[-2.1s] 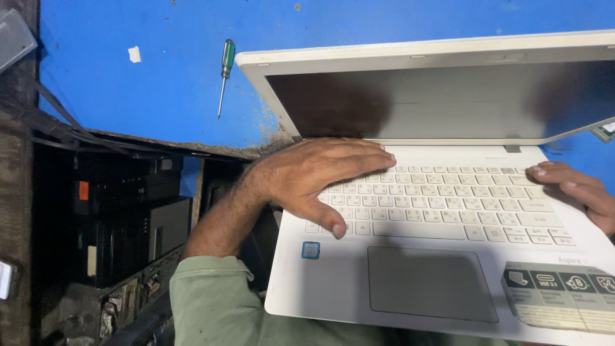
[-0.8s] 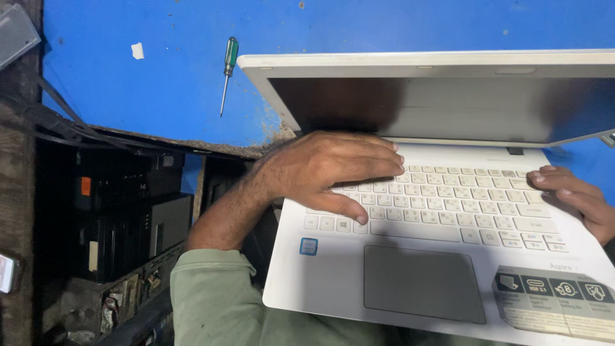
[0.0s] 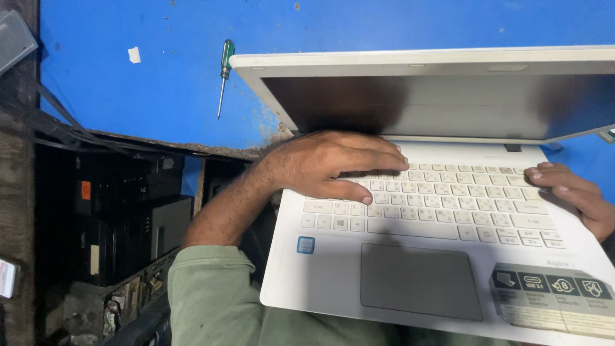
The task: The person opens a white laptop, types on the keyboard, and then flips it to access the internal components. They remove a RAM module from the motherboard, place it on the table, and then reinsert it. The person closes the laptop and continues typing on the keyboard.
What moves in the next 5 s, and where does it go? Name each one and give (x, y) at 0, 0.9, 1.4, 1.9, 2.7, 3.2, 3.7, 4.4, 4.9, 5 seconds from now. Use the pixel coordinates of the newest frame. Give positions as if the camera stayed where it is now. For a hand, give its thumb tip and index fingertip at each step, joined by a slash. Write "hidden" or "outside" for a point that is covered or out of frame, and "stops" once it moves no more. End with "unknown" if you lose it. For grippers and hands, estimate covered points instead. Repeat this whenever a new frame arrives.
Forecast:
white Acer laptop: (429, 181) (419, 178) (409, 180) stops
left hand: (370, 205)/(401, 164) (254, 108)/(287, 96) (252, 117)/(293, 111) (255, 133)/(293, 116) (268, 139)/(292, 114) (263, 136)/(293, 114) (265, 140)/(294, 114) (265, 139)/(294, 115) (261, 138)/(295, 117) (260, 138)/(295, 117)
right hand: (536, 225)/(557, 186) (534, 225)/(556, 191) (533, 270)/(549, 206) (574, 264)/(539, 213) (542, 211)/(536, 184) (558, 205)/(543, 181) (557, 209)/(540, 185) (556, 208)/(543, 178) stops

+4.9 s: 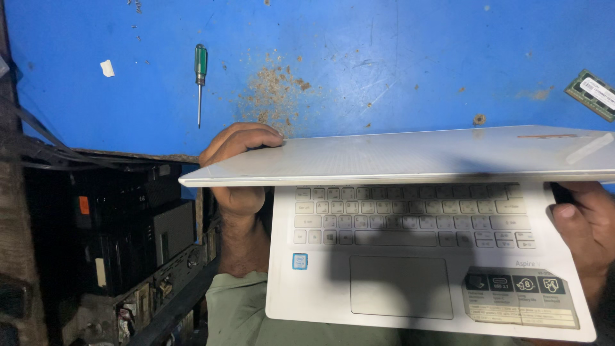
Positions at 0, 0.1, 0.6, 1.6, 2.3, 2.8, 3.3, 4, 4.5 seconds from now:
left hand: (235, 183)/(275, 140) (234, 182)/(275, 140) (233, 184)/(275, 140) (230, 164)/(273, 138) (219, 126)/(255, 133) (223, 128)/(244, 112) (292, 199)/(290, 189) (272, 220)/(297, 222) (273, 220)/(299, 222)
right hand: (559, 212)/(546, 177) (561, 212)/(546, 176) (563, 213)/(548, 178) (559, 212)/(548, 181) (546, 227)/(540, 200) (548, 229)/(540, 200) (546, 227)/(535, 196) (548, 232)/(530, 196) (544, 223)/(524, 193)

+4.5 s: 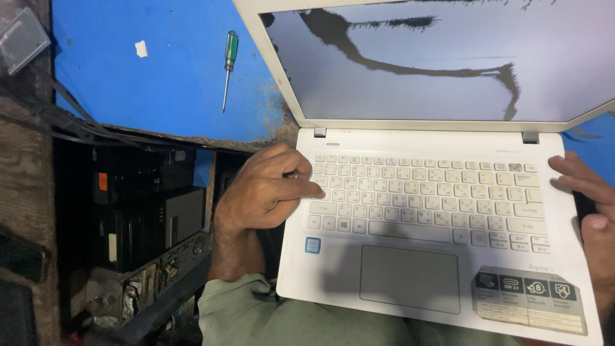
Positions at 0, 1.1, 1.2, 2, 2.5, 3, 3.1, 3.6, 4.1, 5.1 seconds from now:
white Acer laptop: (428, 168) (434, 154) (436, 153) (440, 153) (439, 154) (437, 156) (436, 156) (433, 156) (435, 155) (429, 179)
left hand: (295, 190)/(321, 193) (319, 219)/(362, 222) (318, 218)/(362, 222) (319, 223)/(361, 223) (318, 223)/(361, 224) (319, 222)/(362, 225) (319, 223)/(362, 225) (321, 222)/(362, 224) (322, 220)/(356, 218) (262, 181)/(281, 170)
right hand: (579, 213)/(557, 186) outside/(565, 171) outside/(564, 170) outside/(563, 156) outside/(576, 150) outside/(579, 143) outside/(577, 140) outside/(571, 143) outside/(559, 174) outside/(604, 196)

